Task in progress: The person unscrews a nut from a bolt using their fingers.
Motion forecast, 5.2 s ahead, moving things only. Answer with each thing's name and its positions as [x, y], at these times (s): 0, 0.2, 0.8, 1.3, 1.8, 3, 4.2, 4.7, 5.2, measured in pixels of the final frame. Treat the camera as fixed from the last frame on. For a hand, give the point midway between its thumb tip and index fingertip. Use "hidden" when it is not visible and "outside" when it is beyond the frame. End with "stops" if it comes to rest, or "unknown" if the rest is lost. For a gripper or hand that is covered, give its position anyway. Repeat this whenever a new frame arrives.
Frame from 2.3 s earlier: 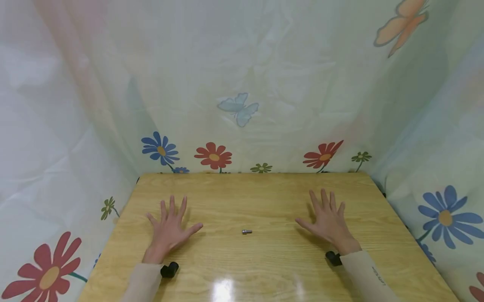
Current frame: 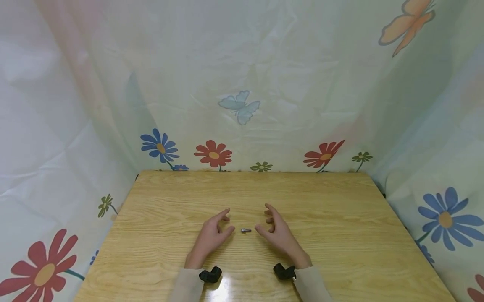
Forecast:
left hand: [243, 218] [245, 221] [251, 229] [252, 230] [254, 233] [256, 223] stops
right hand: [271, 215] [268, 217] [261, 227] [260, 230] [260, 232] [261, 222] [256, 223] stops

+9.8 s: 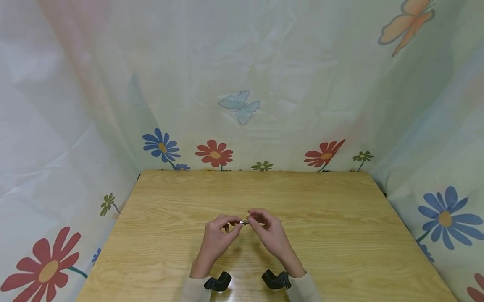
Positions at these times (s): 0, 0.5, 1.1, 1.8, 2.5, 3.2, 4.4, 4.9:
right hand: [258, 216] [256, 224] [255, 222] [254, 224] [255, 223] [256, 223] [254, 224] [252, 225]

